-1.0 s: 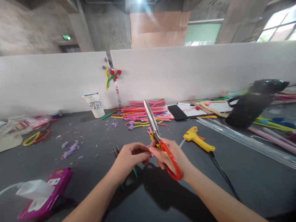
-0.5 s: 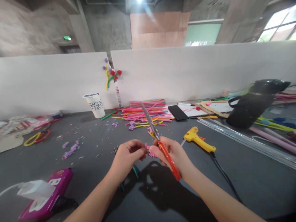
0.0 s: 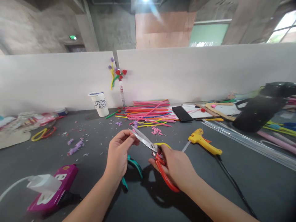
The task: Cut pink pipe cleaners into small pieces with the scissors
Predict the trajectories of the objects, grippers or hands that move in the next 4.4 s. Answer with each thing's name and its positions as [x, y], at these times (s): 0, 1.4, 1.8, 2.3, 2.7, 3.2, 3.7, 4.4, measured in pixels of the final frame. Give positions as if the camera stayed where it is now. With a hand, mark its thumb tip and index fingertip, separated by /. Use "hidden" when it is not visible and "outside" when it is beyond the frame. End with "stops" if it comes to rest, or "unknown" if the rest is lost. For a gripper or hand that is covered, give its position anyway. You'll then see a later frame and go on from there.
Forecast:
small pink pipe cleaner piece: [134, 132] [131, 131] [131, 131] [132, 130] [133, 131] [131, 130] [131, 130] [127, 130]
left hand: [135, 135]/[136, 136] [133, 134]/[134, 133] [134, 134]/[135, 134] [134, 135]/[136, 133] [133, 133]/[133, 133] [132, 133]/[133, 134] [132, 133]/[132, 133] [129, 131]/[129, 132]

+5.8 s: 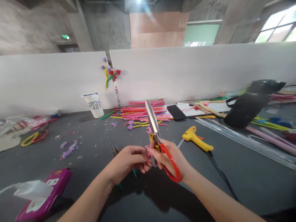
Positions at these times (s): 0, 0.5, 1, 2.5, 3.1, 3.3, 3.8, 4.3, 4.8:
scissors with red and yellow handles: [158, 141] [156, 141] [156, 141] [149, 151] [149, 150] [151, 151] [158, 142] [163, 140] [160, 140]
small pink pipe cleaner piece: [149, 153] [148, 150] [148, 150] [127, 134] [126, 133] [127, 133] [135, 137] [149, 150] [142, 145]
left hand: [150, 156]/[153, 160] [149, 154]/[150, 156] [146, 153]/[147, 156] [127, 138]/[127, 137] [128, 137]/[128, 136] [127, 136]/[127, 134] [136, 140]/[137, 141] [150, 152]/[149, 154] [142, 147]/[141, 157]
right hand: [150, 151]/[151, 151] [148, 149]/[150, 150] [147, 149]/[150, 151] [147, 157]/[154, 155] [147, 156]/[154, 157] [147, 156]/[154, 155] [152, 148]/[157, 151] [152, 146]/[153, 147] [152, 148]/[154, 152]

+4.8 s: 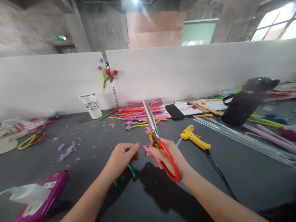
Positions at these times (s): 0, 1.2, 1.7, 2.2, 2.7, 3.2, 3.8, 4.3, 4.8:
scissors with red and yellow handles: [157, 140] [148, 149] [146, 148] [147, 148] [149, 147] [155, 141] [163, 133] [164, 132] [165, 130]
small pink pipe cleaner piece: [139, 146] [127, 134] [125, 133] [125, 132] [126, 132] [134, 141] [134, 148] [135, 154] [135, 154]
left hand: [139, 147]/[139, 157] [124, 137]/[124, 138] [123, 138]/[122, 139] [122, 137]/[122, 137] [123, 136]/[123, 136] [132, 143]/[134, 144] [141, 148]/[142, 154] [147, 132]/[148, 132] [147, 135]/[146, 141]
right hand: [149, 148]/[151, 152] [148, 157]/[153, 152] [145, 158]/[153, 152] [146, 158]/[152, 152] [146, 153]/[153, 153] [149, 147]/[156, 152] [160, 137]/[165, 142] unknown

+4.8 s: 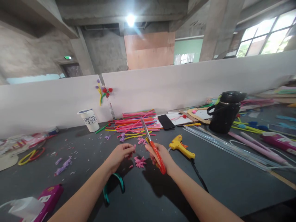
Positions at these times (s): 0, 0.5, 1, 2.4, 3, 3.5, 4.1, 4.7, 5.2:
scissors with red and yellow handles: [151, 142] [143, 148] [145, 147] [138, 159] [136, 159] [136, 158] [136, 158] [140, 157] [143, 149]
small pink pipe cleaner piece: [135, 147] [136, 160] [132, 157] [114, 144] [112, 143] [112, 143] [111, 144] [124, 149] [134, 162]
left hand: [135, 147]/[136, 153] [134, 155]/[139, 166] [133, 156]/[131, 166] [115, 147]/[116, 148] [113, 147]/[114, 147] [112, 147]/[114, 147] [112, 146]/[113, 146] [124, 150]/[126, 153] [134, 162]/[136, 165]
right hand: [145, 146]/[149, 151] [136, 156]/[139, 160] [135, 154]/[139, 156] [136, 165]/[143, 161] [133, 165]/[141, 162] [134, 164]/[141, 163] [133, 164]/[141, 164] [134, 161]/[139, 164] [134, 157]/[136, 159]

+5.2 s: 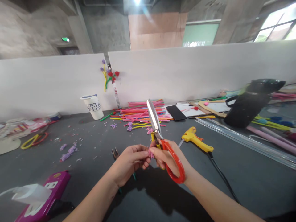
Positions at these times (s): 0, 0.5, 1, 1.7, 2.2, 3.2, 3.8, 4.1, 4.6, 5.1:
scissors with red and yellow handles: [160, 139] [158, 142] [151, 149] [151, 150] [152, 148] [152, 151] stops
small pink pipe cleaner piece: [150, 152] [146, 146] [127, 134] [126, 133] [126, 132] stops
left hand: [150, 153]/[152, 156] [148, 148]/[148, 149] [129, 138]/[129, 139] [129, 137]/[129, 138] [128, 135]/[128, 136] [128, 134]/[129, 135] [127, 134]/[128, 134] [126, 132]/[126, 133] [128, 134]/[129, 134] [128, 134]/[128, 134]
right hand: [151, 148]/[151, 150] [150, 150]/[154, 152] [150, 157]/[156, 153] [150, 156]/[158, 154] stops

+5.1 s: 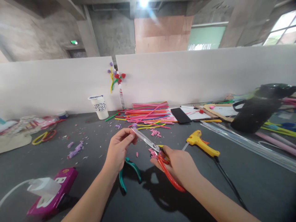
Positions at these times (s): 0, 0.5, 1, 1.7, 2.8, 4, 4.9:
scissors with red and yellow handles: [158, 152] [157, 152] [158, 152] [158, 150] [157, 150] [156, 151] [165, 142]
small pink pipe cleaner piece: [133, 131] [133, 132] [133, 131] [132, 131] [131, 133] [131, 132] [156, 154]
left hand: [135, 134]/[135, 134] [134, 135]/[135, 135] [134, 134]/[134, 134] [133, 134]/[133, 134] [132, 136]/[132, 138] [132, 135]/[132, 137] [154, 155]/[154, 158]
right hand: [155, 157]/[163, 157] [153, 158]/[163, 156] [153, 157]/[164, 157] [154, 158]/[165, 156] [154, 158]/[165, 155] [155, 156]/[164, 156] [157, 149]/[158, 152]

